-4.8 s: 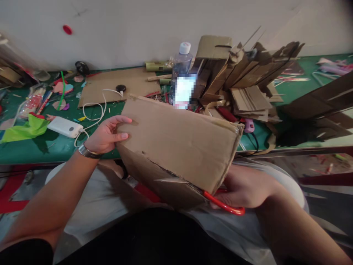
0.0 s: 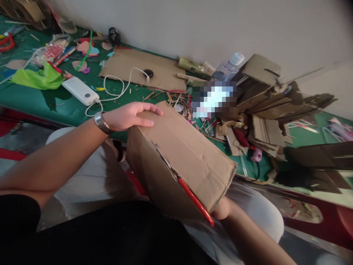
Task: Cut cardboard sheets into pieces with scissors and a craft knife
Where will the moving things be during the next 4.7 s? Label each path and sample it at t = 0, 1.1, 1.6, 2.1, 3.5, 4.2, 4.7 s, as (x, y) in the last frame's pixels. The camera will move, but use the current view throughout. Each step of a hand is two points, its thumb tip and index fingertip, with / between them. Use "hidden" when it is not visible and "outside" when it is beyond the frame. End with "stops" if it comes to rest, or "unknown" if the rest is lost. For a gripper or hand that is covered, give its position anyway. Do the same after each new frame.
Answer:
creased brown cardboard piece: (178, 160) (172, 160) (174, 159) (169, 132) (170, 112) (173, 122) (172, 123)
red and yellow scissors: hidden hidden hidden (216, 191) (223, 145) stops
red craft knife: (240, 137) (240, 137) (240, 137) (240, 137) (249, 134) (188, 147) (199, 150)
left hand: (155, 124)/(163, 115) (154, 124)/(161, 116) (155, 125)/(162, 117) (144, 100)/(147, 89) (144, 96)/(148, 80) (156, 122)/(161, 98) (161, 123)/(161, 114)

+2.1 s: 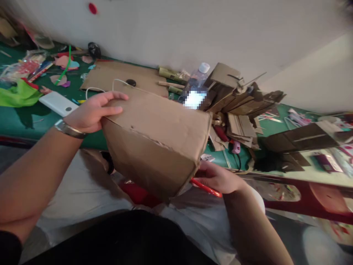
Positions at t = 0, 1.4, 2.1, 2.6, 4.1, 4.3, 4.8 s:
creased brown cardboard piece: (154, 136) (152, 117) (156, 126) (155, 128) (160, 132) stops
red and yellow scissors: (201, 185) (206, 142) stops
red craft knife: (221, 133) (226, 130) (172, 147) (180, 148) (170, 161) (172, 161) (179, 165)
left hand: (126, 109)/(128, 98) (125, 105)/(129, 91) (140, 129)/(143, 105) (145, 128)/(145, 120) (148, 135)/(146, 135) stops
right hand: (191, 181)/(177, 174) (225, 131)/(227, 131) (170, 147)/(161, 141) (169, 153)/(175, 145) (160, 168)/(163, 167) (163, 168)/(166, 167) (172, 174)/(173, 173)

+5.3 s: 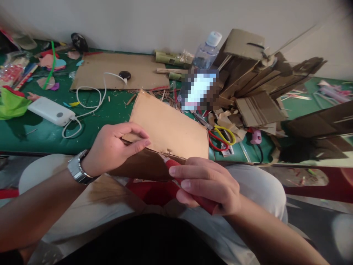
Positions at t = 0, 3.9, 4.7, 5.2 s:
creased brown cardboard piece: (168, 132) (138, 134) (142, 112) (141, 111)
red craft knife: (188, 182) hidden (183, 154) (182, 153)
left hand: (149, 140)/(147, 139) (97, 123)/(159, 121) (148, 172)/(162, 140) (152, 167)/(168, 138)
right hand: (184, 197)/(182, 190) (165, 172)/(155, 167) (164, 155)/(172, 147) (163, 157)/(168, 146)

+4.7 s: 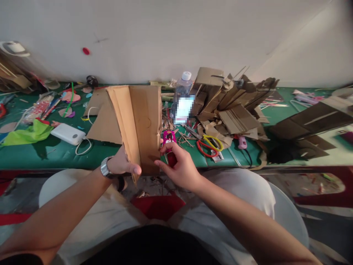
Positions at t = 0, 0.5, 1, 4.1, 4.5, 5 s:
creased brown cardboard piece: (138, 129) (137, 128) (144, 123) (148, 127) (148, 136) (145, 142)
red craft knife: (172, 158) (170, 158) (171, 154) (168, 156) (184, 169) (240, 124)
left hand: (142, 169)/(154, 148) (144, 165)/(158, 146) (141, 155)/(145, 137) unknown
right hand: (157, 161)/(162, 153) (156, 161)/(159, 152) (161, 154)/(162, 147) (159, 155)/(159, 152) (166, 159)/(164, 153) (232, 113)/(237, 106)

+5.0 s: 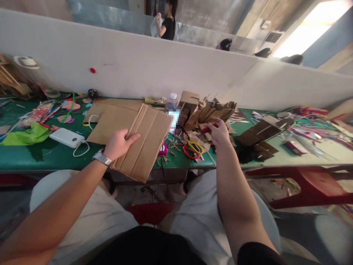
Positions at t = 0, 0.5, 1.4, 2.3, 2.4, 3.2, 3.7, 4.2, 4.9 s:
creased brown cardboard piece: (142, 142) (142, 147) (144, 163) (153, 148) (152, 148) (152, 147) (152, 147) (159, 150) (143, 128)
red craft knife: (208, 129) (195, 136) stops
left hand: (140, 135)/(126, 141) (141, 138)/(126, 143) (146, 154)/(131, 151) (123, 128)/(119, 141) (123, 128)/(118, 142) (122, 128)/(116, 142) (122, 129)/(115, 144) (134, 137)/(131, 148) (134, 137)/(132, 145)
right hand: (207, 124)/(210, 119) (193, 126)/(194, 126) (182, 137)/(178, 139) (181, 149)/(177, 144) (180, 150)/(176, 144) (180, 146)/(177, 142) (180, 144)/(177, 142) (186, 142)/(183, 139) (188, 150)/(187, 144)

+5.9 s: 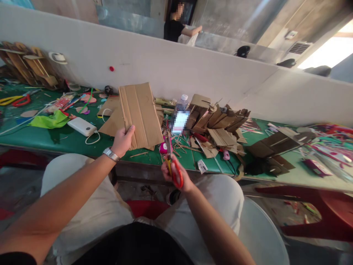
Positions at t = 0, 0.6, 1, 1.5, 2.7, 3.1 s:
creased brown cardboard piece: (140, 116) (150, 124) (152, 126) (154, 127) (156, 130) (153, 125)
red and yellow scissors: (173, 163) (157, 176) (158, 176) (157, 177) stops
left hand: (134, 126)/(134, 133) (143, 133)/(135, 143) (145, 136)/(136, 146) (147, 136)/(137, 146) (149, 139)/(140, 149) (146, 135)/(137, 146)
right hand: (172, 162)/(165, 159) (153, 176)/(151, 174) (153, 173)/(152, 175) (151, 175)/(151, 176) (151, 178)/(151, 176) (150, 179)/(149, 177)

